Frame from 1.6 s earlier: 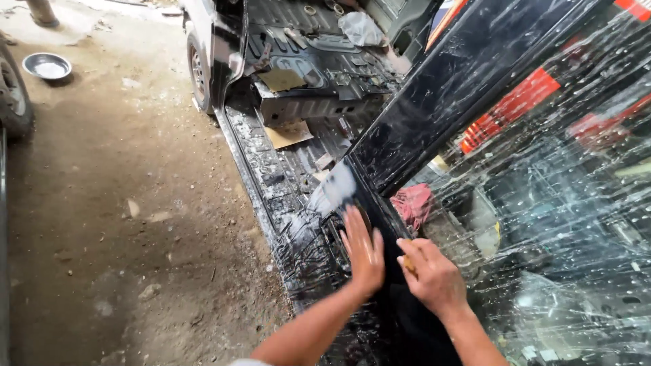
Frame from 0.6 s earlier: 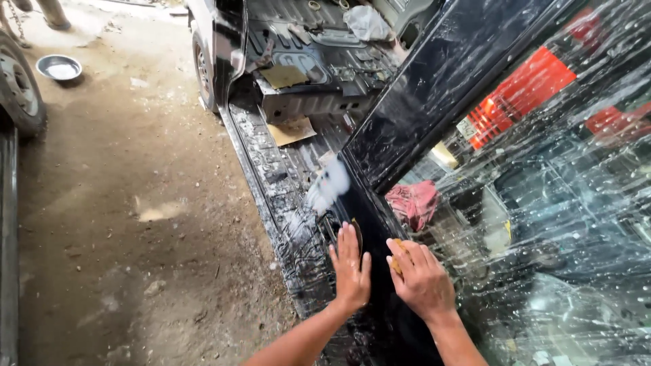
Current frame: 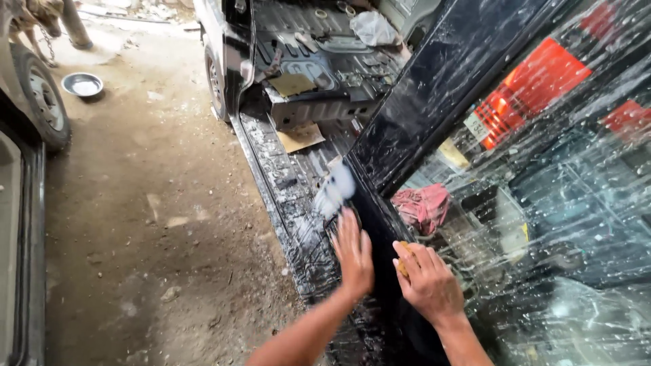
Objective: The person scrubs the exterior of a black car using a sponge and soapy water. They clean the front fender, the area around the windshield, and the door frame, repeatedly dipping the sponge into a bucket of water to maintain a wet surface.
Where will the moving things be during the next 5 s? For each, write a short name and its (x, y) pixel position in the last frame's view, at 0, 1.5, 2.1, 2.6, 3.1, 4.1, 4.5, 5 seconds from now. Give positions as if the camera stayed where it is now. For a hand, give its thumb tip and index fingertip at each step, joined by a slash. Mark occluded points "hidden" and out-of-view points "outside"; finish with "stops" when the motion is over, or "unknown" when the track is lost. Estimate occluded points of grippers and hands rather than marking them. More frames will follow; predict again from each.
dark sandpaper piece: (352, 220) (367, 213) (368, 218) (345, 169) (346, 167) (346, 164) (351, 178) (379, 266)
left hand: (363, 231)/(350, 208) (375, 213)/(356, 185) (376, 216)/(355, 190) (365, 194)/(348, 169) (371, 232)/(351, 207) (367, 194)/(350, 168) (371, 205)/(351, 180) (381, 255)/(359, 227)

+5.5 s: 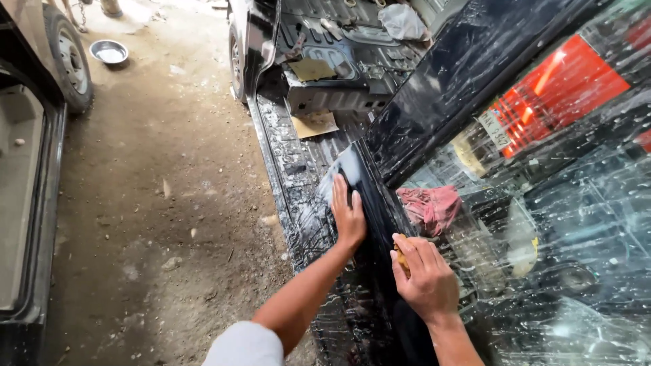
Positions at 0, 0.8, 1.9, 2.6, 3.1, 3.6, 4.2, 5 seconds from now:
dark sandpaper piece: (345, 187) (365, 237) hidden (375, 260) hidden hidden hidden (378, 263)
left hand: (362, 205)/(345, 185) (372, 252)/(356, 223) (371, 259)/(360, 229) (380, 282)/(371, 247) (375, 257)/(360, 228) (372, 264)/(358, 236) (379, 255)/(363, 226) (388, 290)/(376, 255)

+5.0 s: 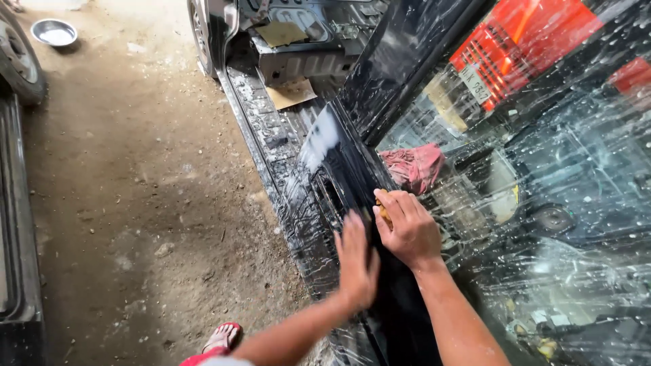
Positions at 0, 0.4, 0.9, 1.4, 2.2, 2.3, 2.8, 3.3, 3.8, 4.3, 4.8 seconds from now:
yellow-brown sponge: (384, 211) (382, 209) (381, 212) (381, 213) (381, 214) (380, 212) (379, 213) (379, 212) (342, 146) stops
dark sandpaper piece: (361, 224) (368, 245) (329, 148) (332, 166) (334, 171) (313, 138) (309, 154) (302, 158) (310, 155) (294, 167) hidden
black car door with window: (438, 188) (438, 188) (438, 188) (438, 188) (438, 188) (438, 188) (428, 179) (422, 175) (419, 175) (395, 158) (376, 145)
left hand: (373, 249)/(358, 216) (377, 257)/(363, 223) (349, 171)/(332, 148) (345, 176)/(329, 156) (341, 165)/(321, 148) (327, 150)/(309, 137) (310, 159)/(299, 147) (306, 157)/(297, 147) (313, 163)/(303, 142) (308, 166)/(298, 148) (308, 162)/(300, 142)
right hand: (373, 207)/(375, 192) (375, 207)/(375, 191) (376, 209)/(374, 194) (374, 209)/(372, 193) (371, 206)/(370, 191) (371, 208)/(370, 193) (374, 207)/(371, 191) (369, 207)/(370, 192) (330, 150)/(332, 152) (337, 139)/(336, 128) (335, 139)/(334, 130)

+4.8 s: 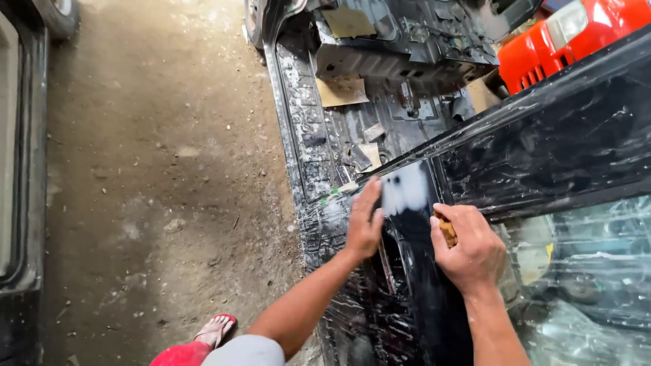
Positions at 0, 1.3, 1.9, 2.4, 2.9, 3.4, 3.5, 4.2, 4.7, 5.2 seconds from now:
dark sandpaper piece: hidden hidden hidden hidden hidden (392, 210) (388, 209) (358, 205) hidden hidden
left hand: (374, 212)/(370, 185) (377, 213)/(369, 188) (380, 234)/(378, 205) (376, 239)/(375, 210) (372, 239)/(371, 212) (387, 231)/(383, 202) (379, 228)/(376, 201) (370, 222)/(369, 195) (373, 232)/(377, 203) (369, 236)/(374, 206)

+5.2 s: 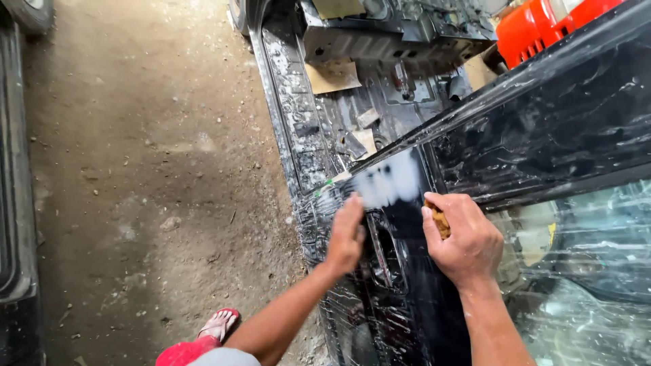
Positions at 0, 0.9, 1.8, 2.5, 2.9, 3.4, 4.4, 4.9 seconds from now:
yellow-brown sponge: (439, 221) (438, 215) (439, 215) (439, 214) (436, 213) (431, 220) (437, 180) (424, 164)
dark sandpaper piece: hidden (352, 195) (369, 192) (379, 185) (377, 179) (380, 189) (410, 168) (391, 168)
left hand: (362, 226)/(366, 195) (369, 206)/(364, 178) (378, 206)/(372, 177) (387, 203)/(380, 173) (389, 210)/(380, 179) (389, 208)/(380, 176) (421, 200)/(410, 163) (392, 185)/(396, 141)
right hand: (424, 202)/(425, 192) (424, 201)/(424, 191) (428, 204)/(426, 193) (425, 202)/(425, 191) (427, 203)/(424, 192) (416, 211)/(416, 199) (430, 170)/(415, 172) (420, 137)/(411, 166)

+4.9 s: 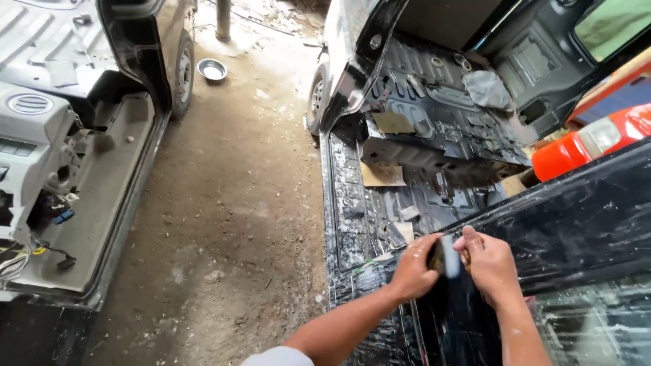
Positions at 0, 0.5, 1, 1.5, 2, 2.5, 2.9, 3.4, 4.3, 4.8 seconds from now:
yellow-brown sponge: (465, 255) (485, 284) (492, 353) stops
dark sandpaper piece: (436, 255) (391, 271) hidden hidden hidden hidden hidden hidden hidden hidden
left hand: (437, 270)/(442, 235) (399, 283)/(405, 255) (406, 291)/(399, 266) (407, 293)/(396, 271) (396, 290)/(386, 272) (399, 305)/(393, 283) (411, 315)/(409, 286) (407, 311)/(405, 283) (408, 308)/(404, 282) (419, 314)/(417, 285)
right hand: (463, 233)/(454, 256) (475, 267)/(473, 281) (484, 334)/(484, 328) stops

